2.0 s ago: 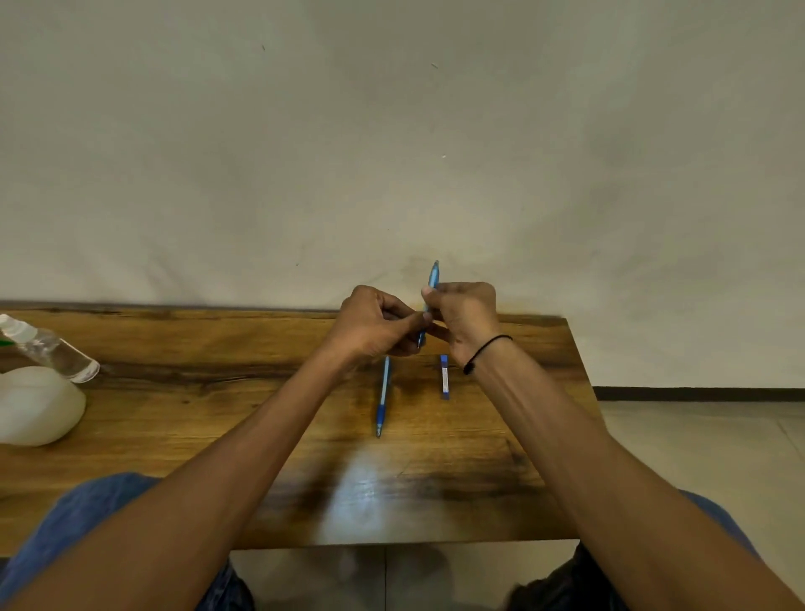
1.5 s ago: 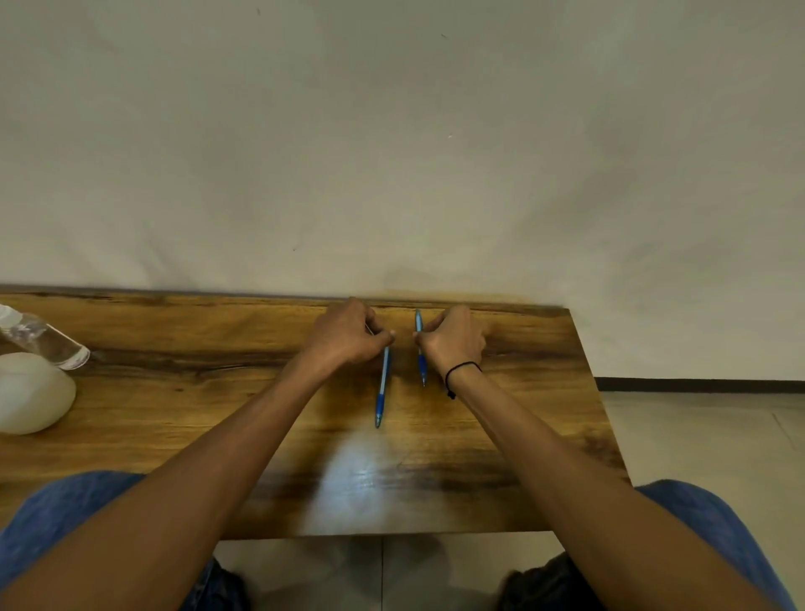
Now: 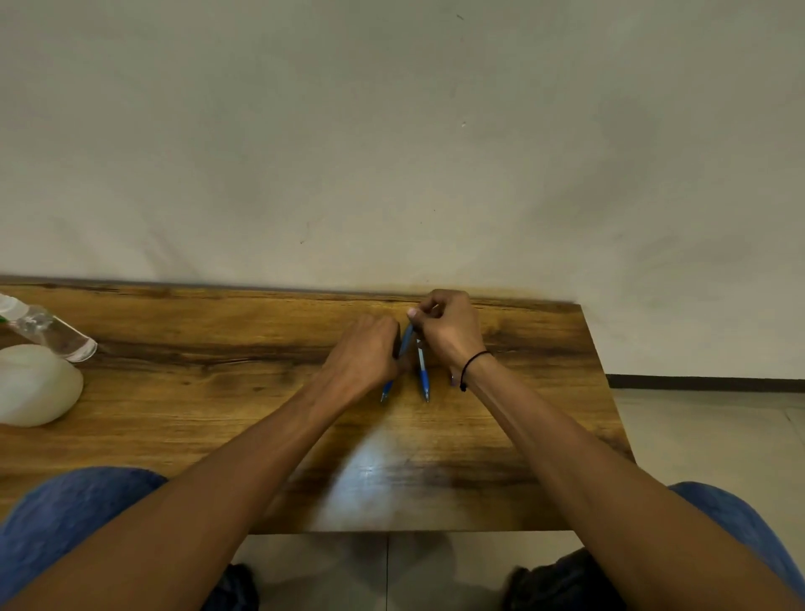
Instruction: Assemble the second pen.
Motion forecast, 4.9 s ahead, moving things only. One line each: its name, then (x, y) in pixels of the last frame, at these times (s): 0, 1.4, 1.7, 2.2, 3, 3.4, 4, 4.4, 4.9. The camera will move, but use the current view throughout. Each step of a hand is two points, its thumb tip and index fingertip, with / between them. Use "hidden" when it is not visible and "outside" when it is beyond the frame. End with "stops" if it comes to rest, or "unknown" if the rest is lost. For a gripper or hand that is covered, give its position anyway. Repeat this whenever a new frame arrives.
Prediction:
blue mechanical pencil: (398, 359) (389, 374) stops
clear pencil lead case: hidden hidden (449, 363) (413, 316) (406, 333) (408, 327) (414, 317) (408, 279) (390, 294)
small blue lead case cap: hidden hidden (448, 344) (413, 302) (426, 295) (444, 351) stops
left hand: (407, 359)/(393, 355) (396, 349)/(378, 361) (395, 335)/(381, 345) (421, 310)/(415, 306) (418, 315)/(420, 312) (417, 312)/(417, 305) (416, 300)/(415, 290) (327, 241)/(393, 250) (299, 251)/(392, 243)
right hand: (409, 309)/(417, 319) (430, 330)/(438, 326) (446, 354)/(457, 343) (410, 315)/(420, 317) (440, 302)/(432, 291) (445, 340)/(451, 341) (414, 311)/(420, 300) (416, 282)/(417, 275) (411, 284)/(390, 284)

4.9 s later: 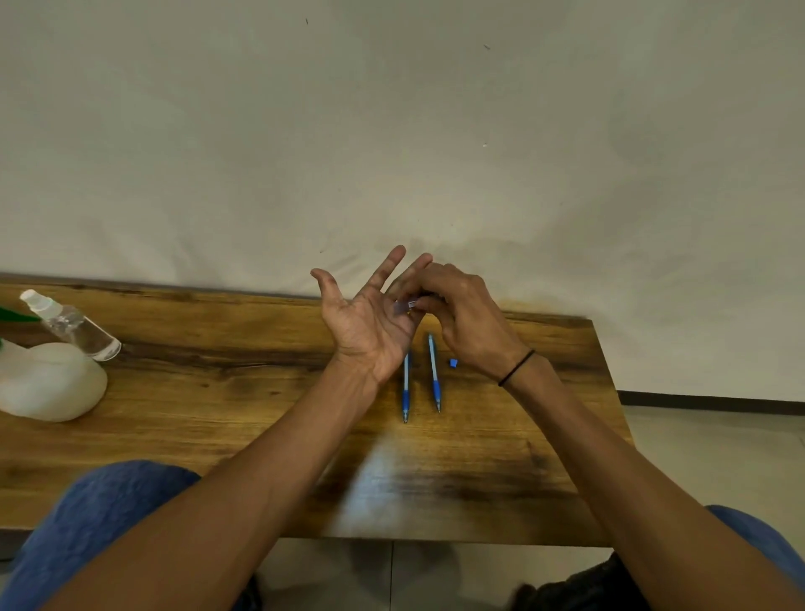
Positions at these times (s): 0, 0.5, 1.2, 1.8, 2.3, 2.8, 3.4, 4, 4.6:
clear pencil lead case: (405, 306) (407, 303) (409, 303) (447, 274) (446, 273) (458, 269) (398, 296) stops
thin pencil lead: hidden hidden hidden (427, 274) (429, 274) (419, 260) (404, 267) (401, 261) (406, 266)
left hand: (318, 261)/(407, 256) (324, 261)/(409, 258) (325, 259)/(409, 255) (417, 262)/(420, 271) (420, 274)/(423, 274) (399, 262)/(402, 265) (386, 277)/(389, 281) (382, 267)/(385, 273) (388, 272)/(391, 276)
right hand: (424, 297)/(404, 296) (431, 293)/(404, 290) (432, 296)/(412, 293) (464, 273)/(451, 268) (463, 273)/(451, 264) (469, 274)/(462, 264) (395, 307)/(401, 303) (450, 321)/(444, 311) (451, 360)/(457, 347)

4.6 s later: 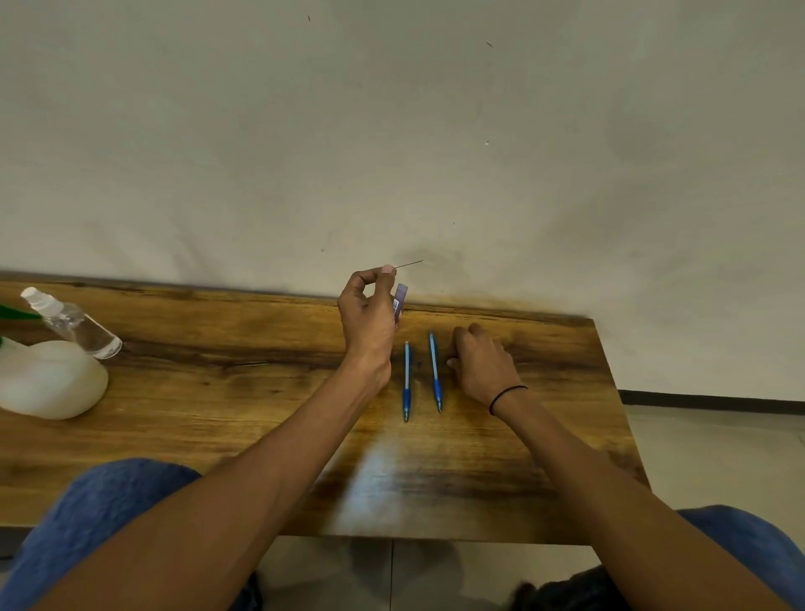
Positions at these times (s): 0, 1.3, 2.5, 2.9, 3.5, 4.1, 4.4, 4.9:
clear pencil lead case: (399, 301) (410, 306) (440, 314) (469, 361) (459, 370) stops
small blue lead case cap: hidden (419, 293) (445, 290) (465, 334) (455, 349) stops
thin pencil lead: (407, 265) (410, 269) (399, 269) (409, 272) (415, 284) (428, 293) (434, 297) (444, 305)
left hand: (389, 270)/(392, 274) (389, 268)/(391, 273) (380, 273)/(380, 275) (389, 275)/(389, 279) (394, 281)/(395, 284) (427, 313)/(420, 315) (436, 311)/(425, 316) (413, 346)/(394, 351)
right hand: (452, 359)/(458, 346) (423, 297)/(421, 288) (439, 294)/(445, 284) (465, 333)/(464, 328) (465, 325)/(467, 314) (437, 327)/(430, 296) (443, 324)/(435, 298) (450, 315)/(448, 294)

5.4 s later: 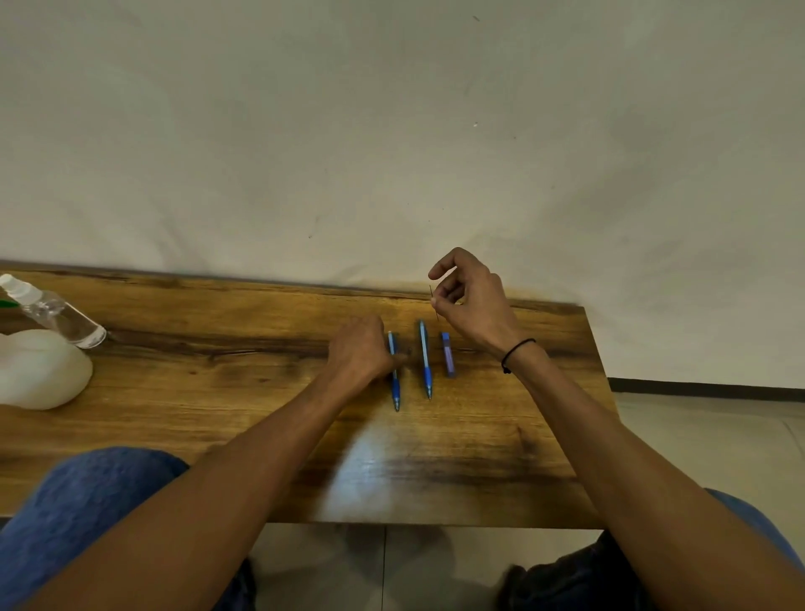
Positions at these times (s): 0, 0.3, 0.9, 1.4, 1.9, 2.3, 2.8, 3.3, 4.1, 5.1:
blue mechanical pencil: (394, 369) (395, 359) (404, 312) (407, 311) (408, 312) (405, 314) (401, 314) stops
thin pencil lead: (431, 290) (427, 288) (427, 289) (415, 286) (415, 287) hidden hidden hidden hidden hidden
left hand: (415, 356)/(382, 347) (410, 349)/(388, 350) (411, 319)/(398, 307) (410, 322)/(401, 309) (409, 322)/(403, 309) (409, 322)/(401, 308) (402, 320)/(395, 309) (401, 320)/(391, 309) (403, 324)/(397, 310) (407, 315)/(398, 308)
right hand: (440, 298)/(435, 276) (434, 297)/(429, 276) (435, 276)/(435, 272) (426, 272)/(427, 269) (421, 275)/(423, 273) (416, 285)/(417, 277) (427, 315)/(418, 307) (412, 342)/(408, 338) (415, 287)/(405, 289) (406, 303)/(406, 296)

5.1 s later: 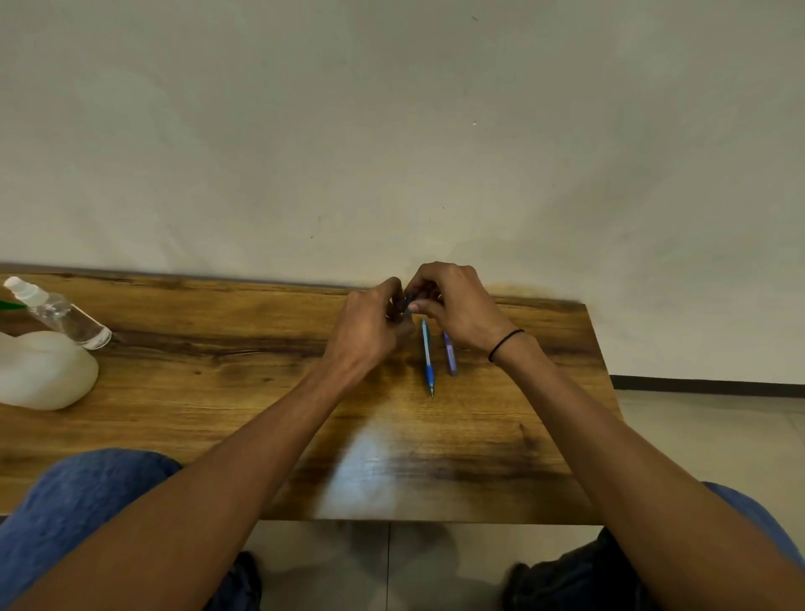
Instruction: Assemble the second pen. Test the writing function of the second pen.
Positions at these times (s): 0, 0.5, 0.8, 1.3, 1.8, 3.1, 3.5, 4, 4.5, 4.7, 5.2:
blue mechanical pencil: (405, 310) (427, 267) (455, 249) (481, 248) (479, 245) (502, 216) (507, 220) (507, 228) (499, 233) stops
left hand: (413, 315)/(403, 308) (401, 283)/(399, 273) (392, 282)/(397, 276) (396, 284)/(399, 277) (397, 282)/(399, 278) (398, 279)/(400, 274) (397, 282)/(400, 275) (408, 295)/(409, 284) stops
right hand: (412, 303)/(411, 296) (437, 238)/(435, 235) (464, 209)/(445, 215) (497, 192)/(482, 239) (500, 181)/(484, 232) (538, 141)/(526, 191) (539, 154)/(532, 187) (537, 175)/(529, 196) (525, 178)/(523, 199) (529, 179)/(517, 198) (522, 179)/(520, 200)

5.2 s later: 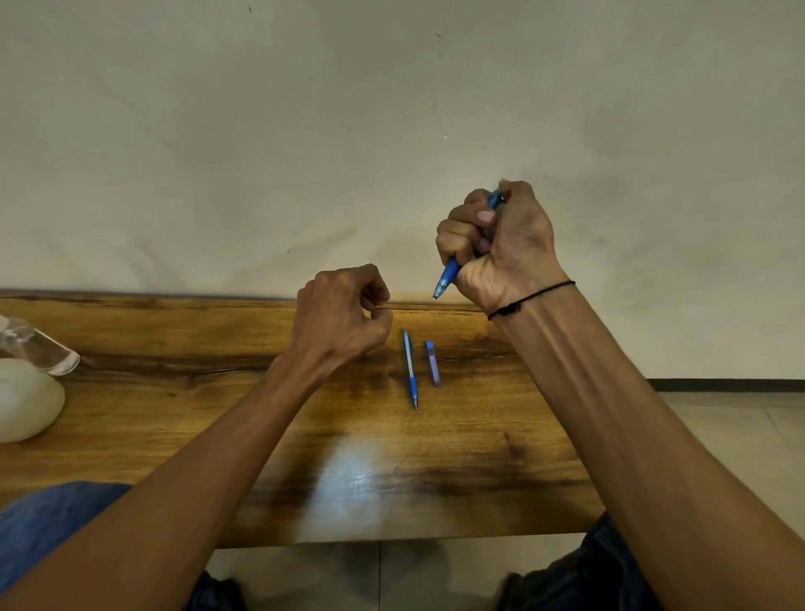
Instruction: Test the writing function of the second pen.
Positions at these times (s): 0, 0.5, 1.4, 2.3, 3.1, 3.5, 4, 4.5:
blue mechanical pencil: (469, 242) (478, 239) (474, 240) (475, 242) (475, 242) (475, 242) (472, 242) (448, 277)
left hand: (387, 312)/(387, 299) (388, 313)/(389, 301) (387, 313)/(388, 302) (389, 313)/(390, 301) (389, 314)/(390, 303) (387, 315)/(388, 304) (389, 315)/(388, 303) (417, 287)/(426, 316)
right hand: (490, 189)/(488, 210) (505, 190)/(502, 213) (501, 188)/(496, 213) (506, 189)/(500, 214) (503, 194)/(498, 214) (505, 196)/(495, 215) (509, 196)/(490, 213) (484, 231)/(452, 243)

